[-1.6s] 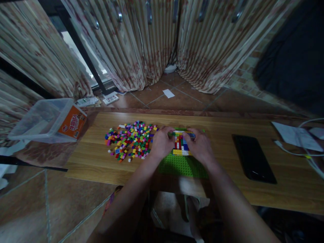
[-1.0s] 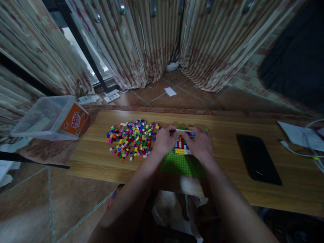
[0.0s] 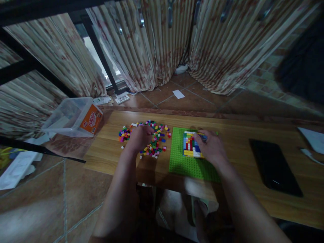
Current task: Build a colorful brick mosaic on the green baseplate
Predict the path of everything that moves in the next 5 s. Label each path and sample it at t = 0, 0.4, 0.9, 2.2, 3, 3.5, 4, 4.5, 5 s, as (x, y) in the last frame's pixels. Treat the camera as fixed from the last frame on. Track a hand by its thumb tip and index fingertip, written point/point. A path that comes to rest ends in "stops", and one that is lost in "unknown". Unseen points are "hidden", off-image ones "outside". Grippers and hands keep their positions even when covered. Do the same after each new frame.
small dark brick: hidden hidden (173, 133) (187, 137) (189, 135) (189, 134) (194, 136) (192, 137) hidden
left hand: (150, 137)/(153, 134) (151, 138)/(154, 135) (174, 137)/(175, 136) (187, 138)/(189, 139) (191, 135)/(191, 135) (192, 135)/(191, 136) (183, 134)/(184, 131) (183, 139)/(187, 134) (186, 141)/(192, 137)
right hand: (196, 134)/(197, 133) (195, 134)/(196, 133) (206, 130)/(201, 128) (191, 139)/(187, 140) (192, 137)/(190, 133) (191, 136)/(188, 134) (197, 134)/(195, 135) (196, 135)/(192, 137) (196, 134)/(192, 140)

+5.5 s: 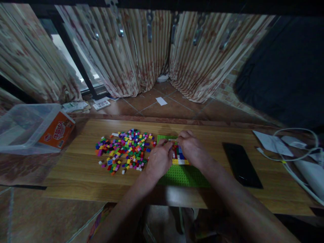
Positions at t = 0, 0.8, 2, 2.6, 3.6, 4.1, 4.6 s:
left hand: (170, 151)/(175, 146) (168, 149)/(171, 141) (141, 142)/(146, 137) (145, 139)/(148, 137) (146, 141)/(150, 140) (173, 145)/(172, 146) (171, 143)/(171, 149)
right hand: (179, 142)/(177, 149) (182, 140)/(182, 138) (186, 135)/(184, 137) (183, 135)/(182, 135) (185, 135)/(183, 135) (176, 145)/(172, 143) (177, 145)/(175, 146)

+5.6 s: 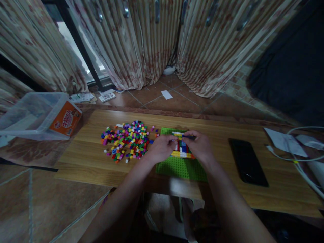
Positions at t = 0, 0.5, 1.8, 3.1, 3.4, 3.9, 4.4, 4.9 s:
small pink brick: hidden hidden hidden hidden (162, 137) (177, 141) (178, 141) hidden
left hand: (176, 143)/(180, 145) (176, 143)/(180, 148) (130, 135)/(134, 132) (140, 133)/(141, 136) (162, 137)/(163, 139) (176, 141)/(177, 142) stops

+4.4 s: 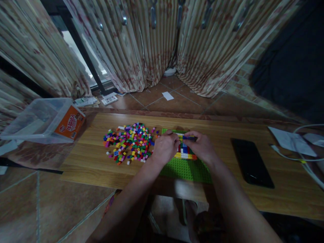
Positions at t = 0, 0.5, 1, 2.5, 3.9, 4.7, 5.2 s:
small yellow brick: hidden hidden hidden hidden (172, 142) (177, 144) (180, 144)
left hand: (178, 142)/(178, 144) (178, 142)/(177, 144) (166, 138)/(168, 140) (117, 144)/(122, 145) (171, 146)/(172, 147) (177, 145)/(174, 148) (178, 142)/(178, 147)
right hand: (184, 140)/(183, 138) (184, 140)/(183, 138) (183, 141)/(183, 138) (183, 140)/(184, 139) (185, 138)/(183, 138) (179, 147)/(175, 145) (181, 144)/(179, 144)

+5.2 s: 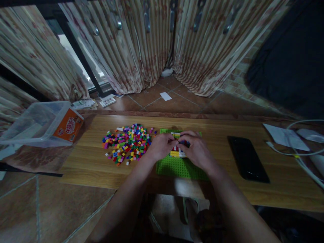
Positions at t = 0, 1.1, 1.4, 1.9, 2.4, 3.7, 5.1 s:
left hand: (175, 142)/(175, 147) (174, 142)/(176, 146) (175, 142)/(177, 146) (171, 142)/(174, 145) (129, 140)/(132, 143) (140, 140)/(140, 139) (167, 146)/(170, 146)
right hand: (179, 143)/(177, 144) (183, 141)/(183, 137) (182, 141)/(182, 137) (183, 139)/(183, 137) stops

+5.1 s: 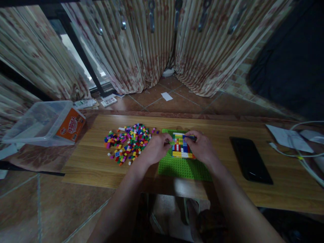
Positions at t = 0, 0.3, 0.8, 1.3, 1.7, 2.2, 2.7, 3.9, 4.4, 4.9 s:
small green brick: (171, 142) (171, 142) (173, 142) (176, 145) (179, 146) hidden hidden hidden hidden hidden
left hand: (170, 146)/(173, 146) (170, 146)/(173, 146) (170, 146)/(176, 145) (172, 149)/(180, 150) (173, 148)/(181, 151) (177, 148)/(181, 150) (176, 149)/(176, 148) (128, 142)/(130, 142) (127, 152)/(125, 150) (129, 147)/(130, 147)
right hand: (186, 137)/(185, 137) (186, 138)/(185, 137) (186, 138)/(185, 137) (186, 138)/(185, 137) (186, 138)/(185, 137) (185, 141)/(185, 135) (183, 148)/(185, 133) (187, 138)/(188, 132) stops

